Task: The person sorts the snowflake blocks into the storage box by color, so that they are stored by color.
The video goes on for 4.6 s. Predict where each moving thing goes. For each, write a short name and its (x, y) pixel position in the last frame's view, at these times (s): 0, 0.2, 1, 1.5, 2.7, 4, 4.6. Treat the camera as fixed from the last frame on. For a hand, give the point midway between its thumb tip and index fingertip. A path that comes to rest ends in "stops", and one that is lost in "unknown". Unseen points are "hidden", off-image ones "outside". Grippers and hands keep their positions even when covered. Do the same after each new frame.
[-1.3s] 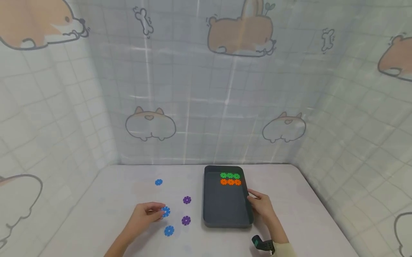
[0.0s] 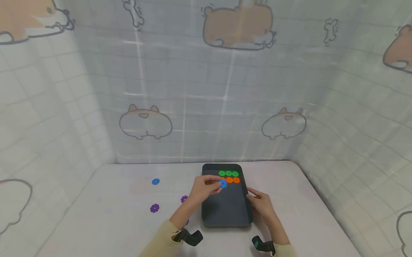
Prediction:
blue snowflake block: (223, 183) (229, 181) (242, 177) (243, 179) (238, 185) stops
left hand: (216, 183) (222, 180) (235, 176) (236, 178) (232, 187) stops

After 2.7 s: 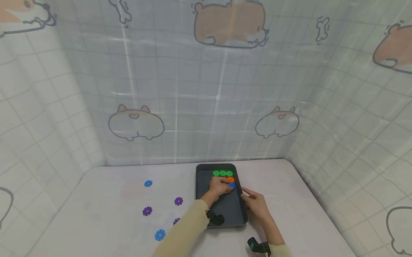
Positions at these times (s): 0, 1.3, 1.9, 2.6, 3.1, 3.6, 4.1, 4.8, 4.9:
left hand: (227, 187) (227, 189) (227, 189) (203, 177) (164, 181) (145, 190) (139, 188) stops

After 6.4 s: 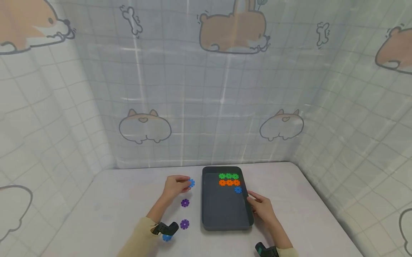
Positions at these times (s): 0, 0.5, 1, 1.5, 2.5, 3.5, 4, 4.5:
blue snowflake block: (191, 183) (203, 185) (220, 185) (230, 185) (233, 186) stops
left hand: (183, 182) (196, 183) (213, 184) (225, 184) (227, 186) (224, 188) stops

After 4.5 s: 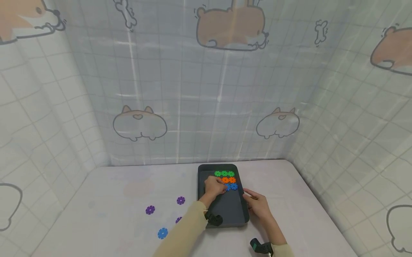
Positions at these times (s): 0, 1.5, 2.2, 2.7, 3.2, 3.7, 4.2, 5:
blue snowflake block: (163, 233) (163, 233) (163, 233) (163, 233) (163, 233) (163, 233) (163, 234) (182, 219)
left hand: (221, 188) (221, 189) (221, 188) (201, 196) (169, 215) (158, 232) (157, 238) (176, 220)

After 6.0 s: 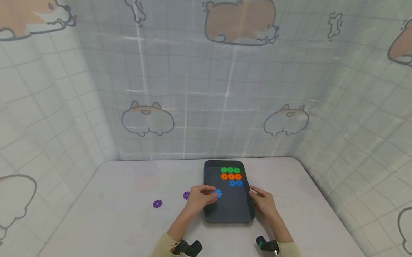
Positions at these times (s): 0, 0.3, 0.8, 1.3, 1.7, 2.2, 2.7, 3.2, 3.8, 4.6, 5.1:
blue snowflake block: (218, 193) (222, 189) (225, 183) stops
left hand: (211, 194) (216, 189) (219, 182) (221, 181) (220, 183) (220, 183) (220, 184) (220, 184) (220, 185) (216, 181) (181, 185)

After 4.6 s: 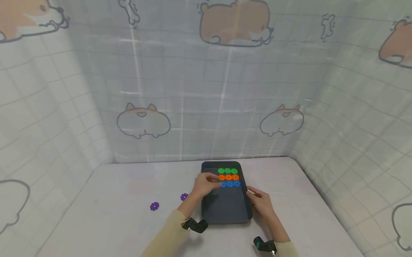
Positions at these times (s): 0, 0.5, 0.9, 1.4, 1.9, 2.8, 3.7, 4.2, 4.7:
purple snowflake block: (154, 206) (154, 206) (154, 206) (154, 205) (155, 205) (165, 203) (204, 194) (222, 188) (233, 185)
left hand: (213, 183) (178, 187) (152, 195) (147, 207) (148, 209) (159, 205) (197, 193) (216, 188) (227, 185)

